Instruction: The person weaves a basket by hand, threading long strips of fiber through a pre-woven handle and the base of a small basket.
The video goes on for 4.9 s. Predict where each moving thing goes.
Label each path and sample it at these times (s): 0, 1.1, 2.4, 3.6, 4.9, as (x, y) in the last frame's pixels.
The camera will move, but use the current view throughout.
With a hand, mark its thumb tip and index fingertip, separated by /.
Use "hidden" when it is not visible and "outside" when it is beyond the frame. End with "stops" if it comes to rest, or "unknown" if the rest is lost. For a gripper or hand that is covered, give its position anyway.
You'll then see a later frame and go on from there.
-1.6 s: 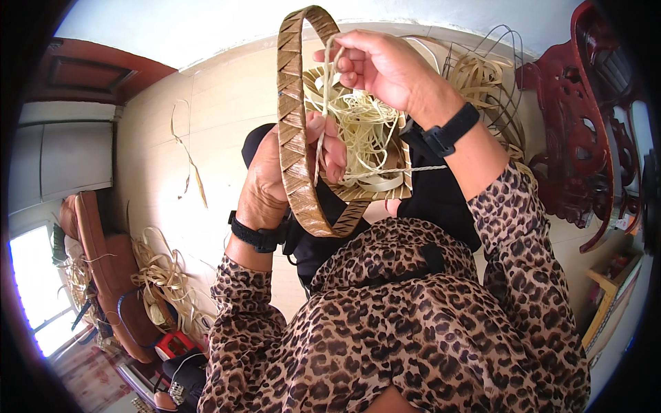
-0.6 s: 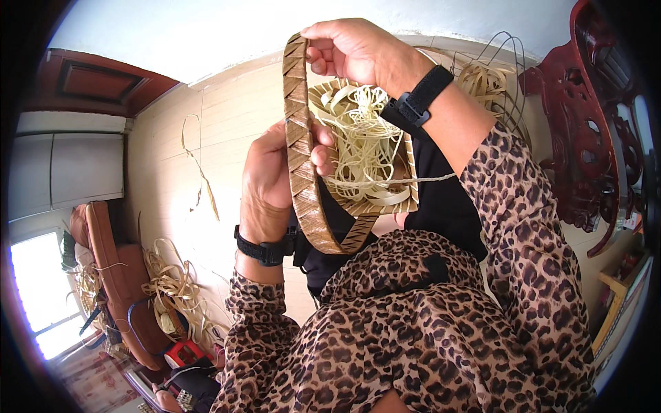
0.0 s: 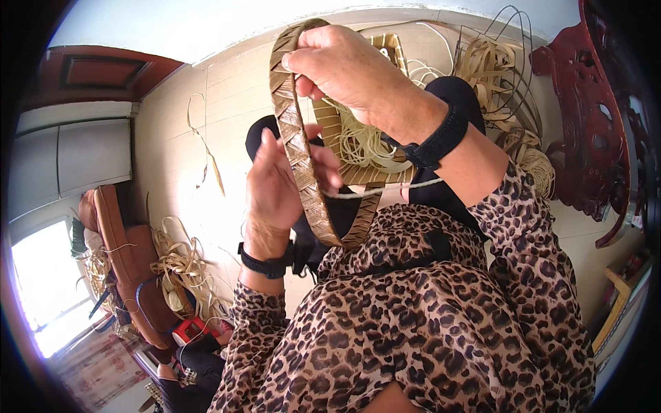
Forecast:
woven basket with tall brown handle: (325, 124) (319, 93) (323, 114) (334, 147) (322, 136)
twisted cream cord: (367, 192) (346, 182) (314, 196) (339, 193) (348, 195)
left hand: (271, 120)/(327, 117) (248, 110)/(275, 114) (256, 123)/(284, 112) (248, 133)/(283, 115) (256, 132)/(285, 122)
right hand: (294, 53)/(299, 66) (302, 114)/(302, 124) (333, 202)/(333, 197) (265, 85)/(252, 93) (266, 81)/(269, 97)

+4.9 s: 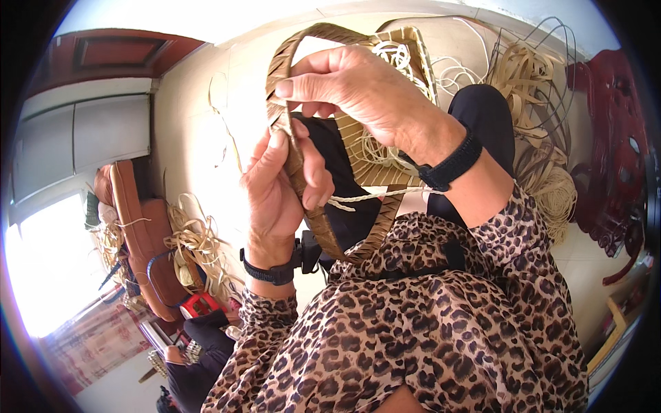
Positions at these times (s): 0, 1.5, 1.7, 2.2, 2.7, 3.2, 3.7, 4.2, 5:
woven basket with tall brown handle: (346, 134) (367, 128) (369, 128) (361, 124) (354, 87) (351, 80) (344, 81) (345, 138) (358, 129)
twisted cream cord: (367, 196) (427, 205) (431, 209) (415, 211) (391, 223) (388, 220) (382, 212) (398, 200) (416, 200)
left hand: (278, 125)/(308, 117) (347, 135)/(379, 124) (349, 137)/(381, 122) (338, 147)/(369, 138) (319, 159)/(351, 143) (316, 158)/(348, 147) (325, 154)/(346, 149) (331, 147)/(348, 143) (347, 145)/(364, 145)
right hand: (291, 73)/(293, 89) (373, 89)/(363, 97) (381, 84)/(363, 90) (369, 90)/(349, 93) (344, 97)/(319, 100) (333, 102)/(317, 107) (339, 97)/(329, 107) (342, 100)/(340, 108) (366, 91)/(357, 99)

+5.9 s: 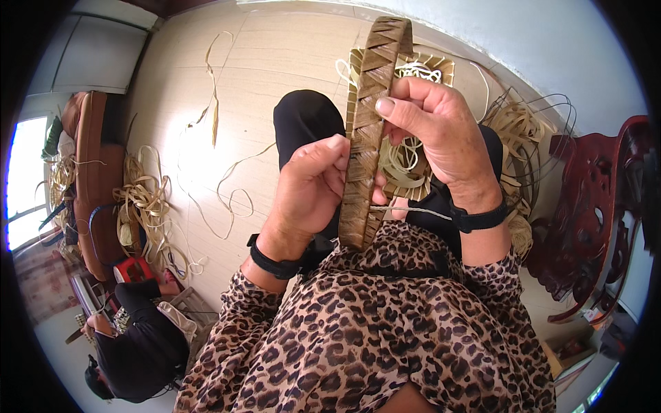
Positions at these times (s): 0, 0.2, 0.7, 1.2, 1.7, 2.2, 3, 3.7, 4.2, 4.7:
woven basket with tall brown handle: (372, 129) (372, 126) (359, 116) (373, 142) (373, 140) (383, 74) (373, 78) (370, 108) (366, 110) (360, 110)
twisted cream cord: (408, 209) (409, 209) (389, 207) (374, 197) (369, 189) (348, 113) (343, 123) (343, 195) (352, 181) (409, 173)
left hand: (346, 130)/(378, 141) (354, 133)/(373, 145) (337, 128)/(361, 133) (326, 113)/(355, 122) (326, 111)/(352, 117) (320, 111)/(339, 116) (330, 108)/(349, 115) (305, 84)/(324, 97) (322, 70)/(338, 84) (305, 83)/(323, 93)
right hand: (390, 92)/(386, 105) (392, 92)/(381, 99) (377, 94)/(359, 88) (358, 79)/(351, 89) (365, 97)/(353, 91) (382, 113)/(369, 106) (370, 115)/(368, 111) (372, 181)/(366, 190) (377, 192)/(375, 188) (494, 195)/(491, 198)

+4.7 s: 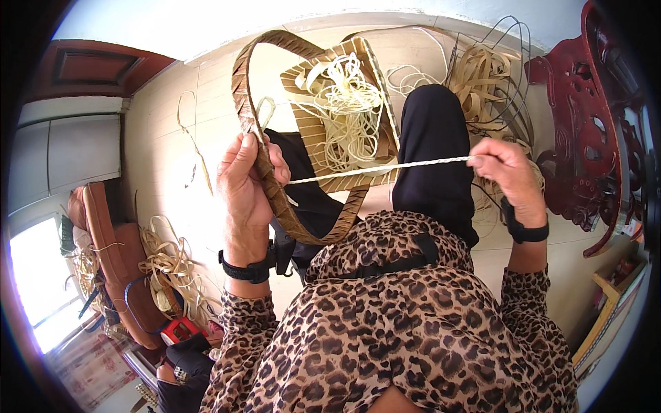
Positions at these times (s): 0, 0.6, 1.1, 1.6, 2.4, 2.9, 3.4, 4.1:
woven basket with tall brown handle: (310, 129) (310, 131) (304, 131) (308, 127) (312, 120) (307, 120) (307, 116) (300, 104)
twisted cream cord: (377, 168) (377, 214) (373, 199) (376, 195) (410, 153) (454, 127) (461, 108) (360, 179)
tangled bunch of cream fiber strips: (346, 108) (351, 106) (361, 107) (363, 110) (341, 107) stops
left hand: (251, 127)/(270, 129) (275, 156)/(294, 163) (282, 165)/(302, 164) (282, 161)/(302, 160) (235, 118)/(254, 121) (237, 129)/(253, 132) (242, 127)/(261, 129) (256, 125)/(275, 121)
right hand: (479, 153)/(479, 158) (375, 98)/(382, 73) (373, 84)/(368, 90) (388, 86)/(374, 81) (518, 149)/(513, 152) (630, 102)/(627, 111) unknown

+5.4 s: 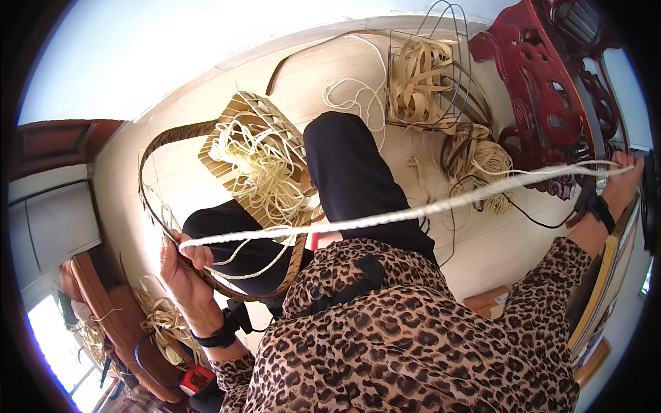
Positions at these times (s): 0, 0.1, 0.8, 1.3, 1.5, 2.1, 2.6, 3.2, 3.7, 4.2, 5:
woven basket with tall brown handle: (227, 176) (226, 175) (250, 113) (233, 174) (230, 170) (239, 181) (236, 178) (236, 187) (243, 190) stops
twisted cream cord: (393, 217) (384, 156) (274, 289) (262, 225) (276, 219) (270, 118) hidden hidden hidden hidden hidden
tangled bunch of cream fiber strips: (260, 167) (260, 167) (260, 167) (260, 167) (260, 167) (282, 159) (278, 143) (285, 137) (292, 147) (291, 143) (282, 154)
left hand: (167, 231)/(181, 226) (167, 227)/(181, 221) (189, 223)/(222, 227) (220, 190)/(227, 176) (228, 192)/(228, 168) (229, 192)/(223, 176) (231, 200)/(233, 193) (263, 253)/(264, 247) (253, 246)/(260, 244) (255, 254)/(268, 250) (248, 242)/(262, 239)
right hand: (635, 144)/(631, 148) (616, 117)/(614, 116) (134, 174)/(142, 187) (268, 221)/(254, 194) (270, 223)/(264, 220) (281, 120)/(287, 103) (300, 198)/(294, 193) (296, 142)/(292, 142) (318, 106)/(312, 112) (324, 101)/(312, 108) (340, 80)/(335, 86)

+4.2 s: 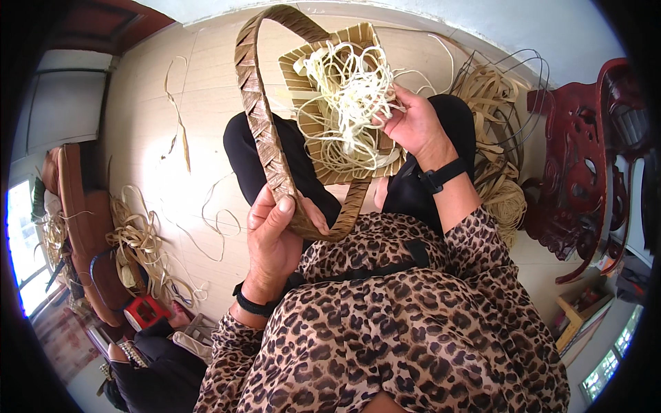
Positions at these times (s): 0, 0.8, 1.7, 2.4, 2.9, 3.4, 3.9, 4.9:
woven basket with tall brown handle: (308, 119) (310, 119) (320, 89) (311, 92) (308, 106) (301, 106) (303, 103) (294, 106)
tangled bunch of cream fiber strips: (356, 98) (344, 103) stops
twisted cream cord: (418, 81) (418, 81) (418, 81) (427, 85) (568, 115) (442, 79) (452, 163) (447, 147)
left hand: (291, 187)/(304, 189) (288, 172)/(304, 174) (268, 224)/(287, 211) (296, 240)/(291, 213) (316, 209)/(317, 200) (331, 224)/(342, 208) (321, 139)/(336, 138) (269, 102)/(289, 103)
right hand: (399, 76)/(386, 76) (430, 65)/(419, 68) (410, 120)/(411, 117) (428, 105)/(426, 100) unknown

